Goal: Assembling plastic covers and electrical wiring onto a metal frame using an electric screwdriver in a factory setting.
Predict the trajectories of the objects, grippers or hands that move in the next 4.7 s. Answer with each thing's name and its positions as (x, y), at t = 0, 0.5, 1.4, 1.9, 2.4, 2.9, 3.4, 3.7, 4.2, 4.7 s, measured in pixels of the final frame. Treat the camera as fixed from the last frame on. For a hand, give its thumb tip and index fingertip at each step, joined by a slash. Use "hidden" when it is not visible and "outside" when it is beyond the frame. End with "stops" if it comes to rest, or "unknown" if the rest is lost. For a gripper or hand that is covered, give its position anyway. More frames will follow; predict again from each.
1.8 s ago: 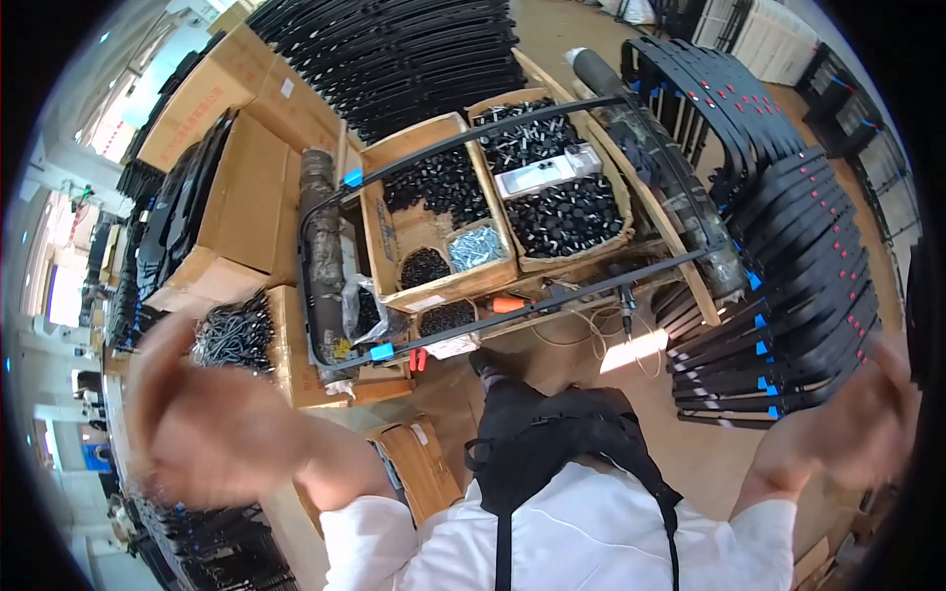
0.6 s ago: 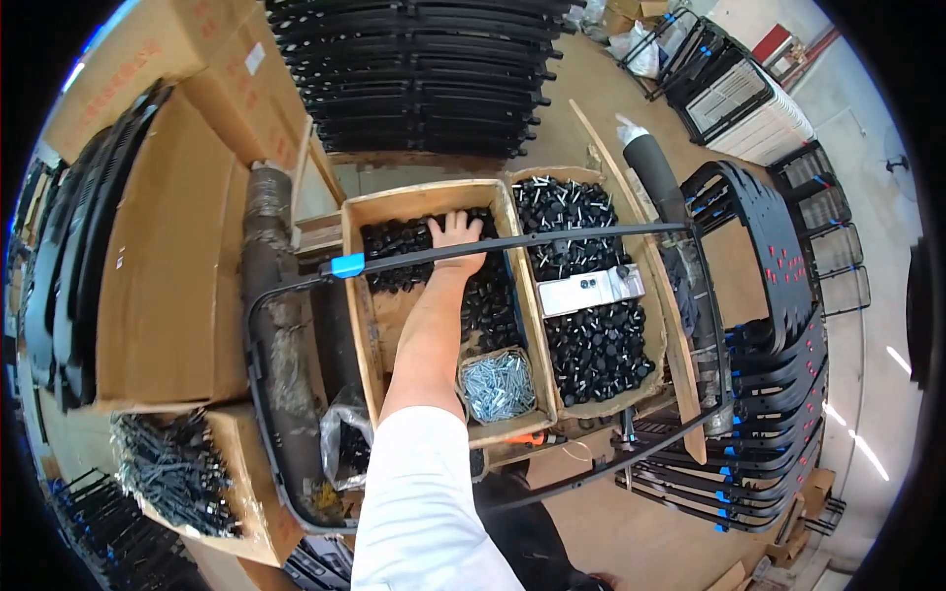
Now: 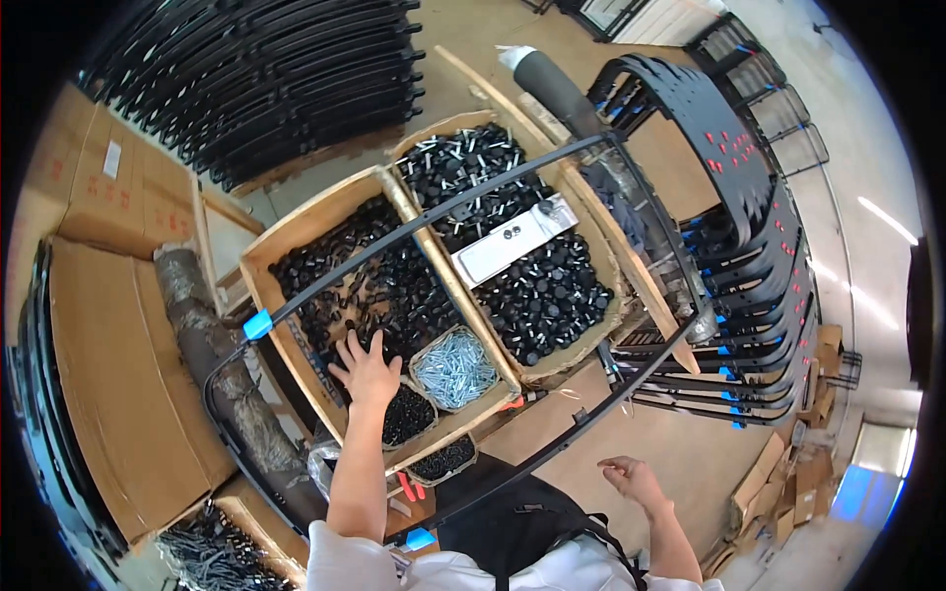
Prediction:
black pneumatic drill with air hose: (609, 366) (609, 366) (631, 374) (723, 387) (755, 327) (744, 326) (742, 331) (744, 331) (725, 275) (645, 93)
left hand: (397, 362)/(375, 335) (515, 273)/(508, 252) (608, 374)/(607, 358) (613, 257)/(608, 237) (761, 297)/(757, 310) (749, 308)/(746, 314) (746, 315)/(743, 319) (754, 315)/(750, 321) (734, 252)/(732, 262) (651, 67)/(651, 79)
right hand: (606, 473)/(603, 465) (617, 460)/(614, 451) (634, 392)/(634, 376) (719, 408)/(715, 402) (748, 340)/(742, 343) (738, 340)/(734, 342) (732, 352)/(732, 364) (732, 353)/(728, 354) (718, 293)/(717, 301) (650, 107)/(653, 126)

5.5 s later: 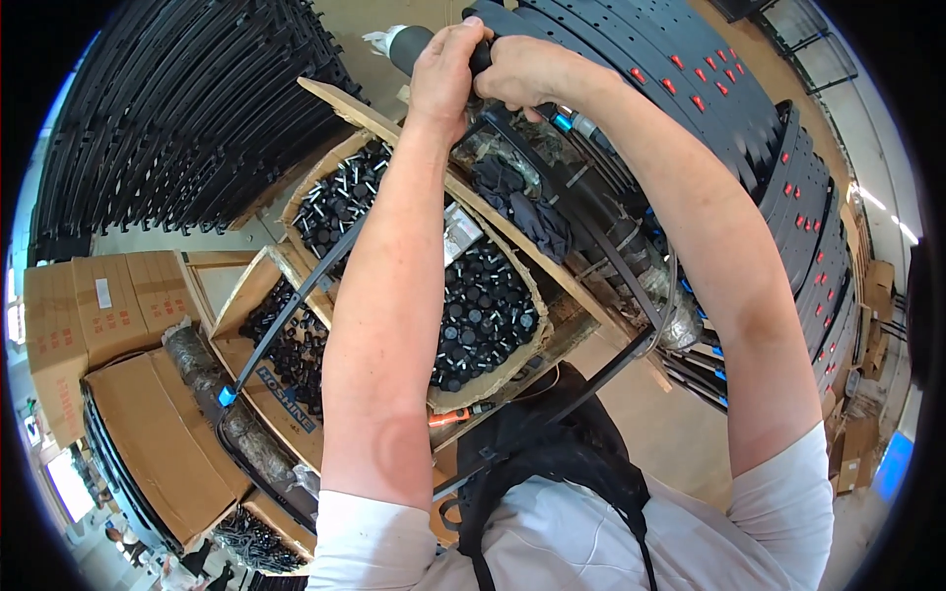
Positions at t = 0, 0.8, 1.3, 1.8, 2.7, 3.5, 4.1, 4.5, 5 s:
black pneumatic drill with air hose: (480, 62) (468, 117) (253, 278) (263, 262) (270, 268) (479, 495) (486, 509) stops
left hand: (472, 23)/(488, 35) (445, 88)/(455, 88) (221, 251)/(238, 247) (229, 247)/(252, 238) (228, 261)/(256, 236) (481, 520)/(493, 494) stops
right hand: (491, 87)/(512, 101) (470, 157)/(499, 148) (259, 310)/(285, 288) (275, 292)/(305, 277) (293, 292)/(290, 281) (485, 519)/(511, 499) (496, 525)/(516, 505) (492, 523)/(514, 500) (495, 516)/(509, 494)

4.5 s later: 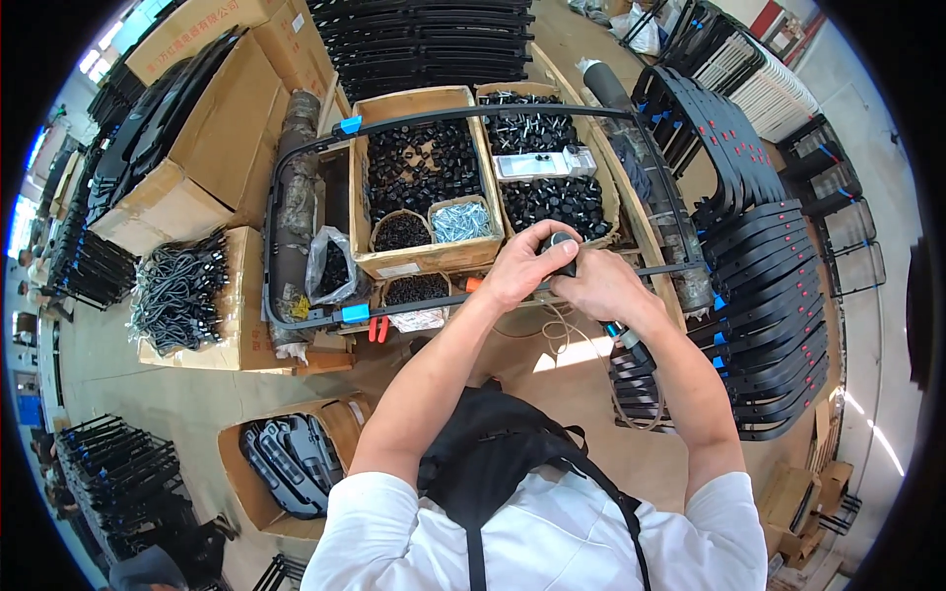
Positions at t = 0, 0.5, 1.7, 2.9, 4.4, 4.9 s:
black pneumatic drill with air hose: (562, 251) (554, 268) (515, 218) (371, 197) (365, 201) (381, 199)
left hand: (574, 247)/(578, 242) (565, 268)/(571, 258) (511, 193)/(498, 195) (359, 176)/(360, 198) (362, 175)/(356, 195) (379, 179)/(362, 190)
right hand: (561, 286)/(579, 288) (555, 297)/(571, 291) (503, 244)/(502, 198) (373, 214)/(372, 178) (367, 218)/(366, 191) (386, 219)/(389, 187)

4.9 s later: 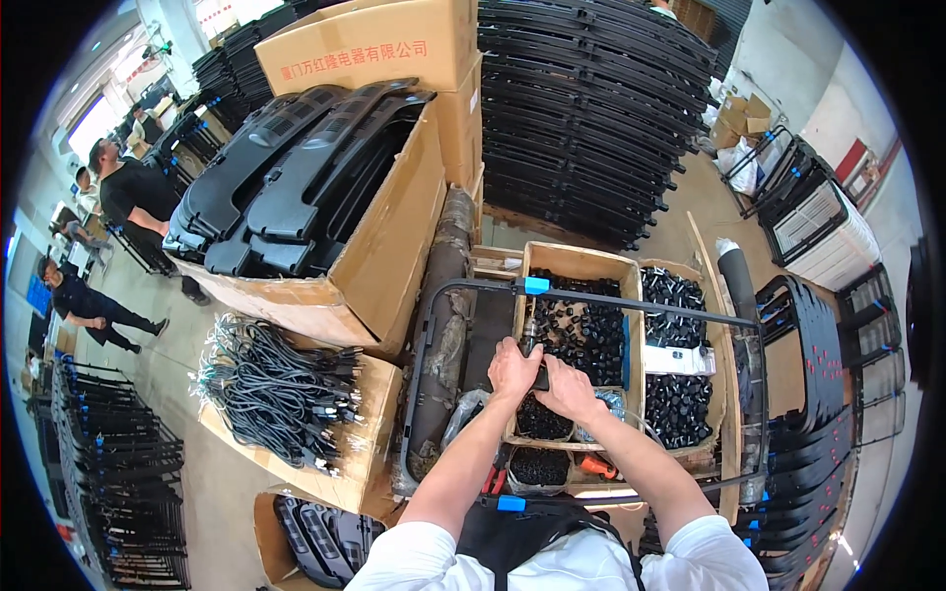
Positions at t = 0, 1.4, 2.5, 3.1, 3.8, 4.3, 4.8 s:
black pneumatic drill with air hose: (537, 369) (535, 360) (536, 419) (494, 558) (485, 537) (486, 532) (484, 529)
left hand: (540, 347)/(514, 348) (542, 337)/(513, 333) (545, 406)/(530, 410) (499, 544)/(495, 545) (489, 522)/(481, 525) (490, 519)/(475, 519) (491, 514)/(474, 513)
right hand: (539, 395)/(549, 361) (539, 382)/(542, 353) (545, 462)/(551, 428) (508, 582)/(509, 557) (493, 566)/(503, 536) (490, 560)/(501, 529) (489, 558)/(493, 537)

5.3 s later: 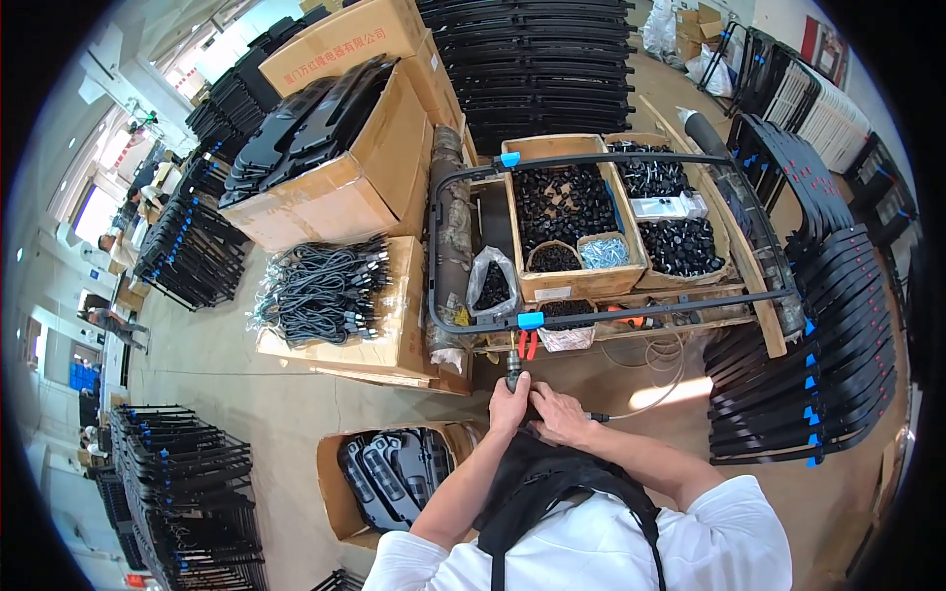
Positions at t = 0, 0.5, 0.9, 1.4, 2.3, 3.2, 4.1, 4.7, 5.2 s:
black pneumatic drill with air hose: (522, 392) (540, 392) (541, 390) (540, 386) (541, 389) (709, 332) hidden hidden (718, 324)
black metal tube frame with blue clips: (615, 157) (615, 157) (615, 157) (615, 157) (615, 157) (615, 157) (615, 157) (632, 165) (652, 154)
black threaded leveling foot: hidden hidden hidden hidden hidden hidden (701, 175) (719, 163) (721, 160)
black threaded leveling foot: hidden hidden hidden hidden hidden hidden hidden (735, 269) (776, 291)
left hand: (525, 375)/(516, 386) (543, 376)/(539, 388) (541, 373)/(535, 386) (542, 367)/(531, 379) (543, 376)/(533, 386) (676, 280)/(673, 279) (701, 174)/(697, 169) (718, 163)/(719, 158) (719, 162)/(724, 157)
right hand: (535, 424)/(534, 398) (556, 427)/(557, 391) (555, 424)/(557, 389) (552, 418)/(558, 375) (554, 422)/(553, 400) (693, 358)/(708, 341) (680, 259)/(679, 259) (733, 271)/(728, 266) (775, 295)/(775, 287)

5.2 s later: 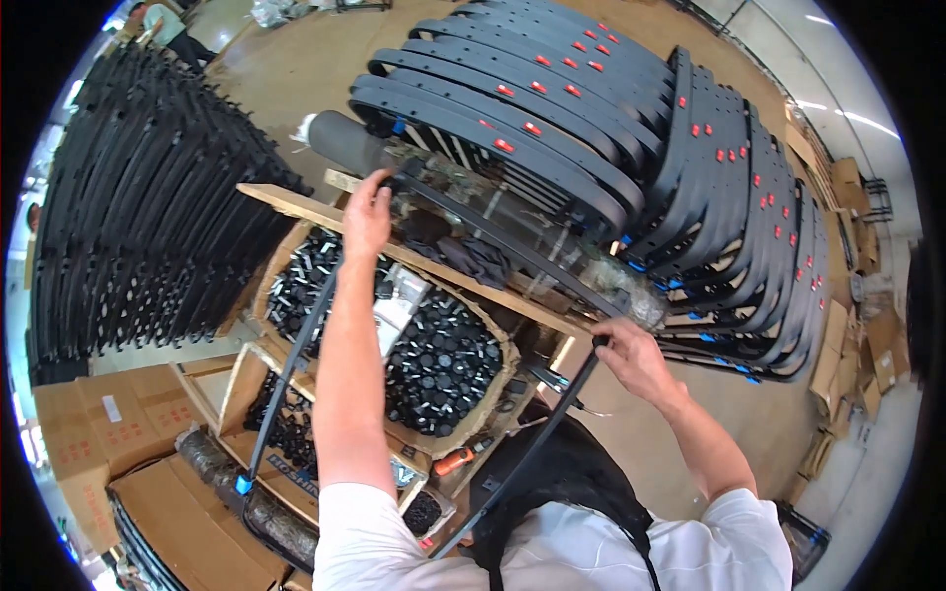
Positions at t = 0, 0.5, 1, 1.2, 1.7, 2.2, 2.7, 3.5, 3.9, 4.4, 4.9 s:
black metal tube frame with blue clips: (300, 343) (306, 333) (297, 350) (297, 351) (293, 356) (292, 360) (292, 362) (289, 368) (285, 373) (286, 371) (290, 365)
black threaded leveling foot: (600, 340) (628, 333) (620, 328) (624, 333) (622, 334) (622, 329) (629, 327) (627, 331) (635, 327) hidden hidden
left hand: (385, 189)/(385, 171) (388, 184)/(387, 166) (389, 180)/(390, 165) (396, 179)/(397, 166) stops
right hand: (602, 351)/(596, 332) (631, 346)/(627, 325) (622, 342)/(625, 323) (622, 343)/(624, 326) (627, 345)/(622, 327) (617, 328)/(629, 315) (622, 333)/(643, 317) (619, 342)/(650, 330) (646, 344)/(655, 337) stops

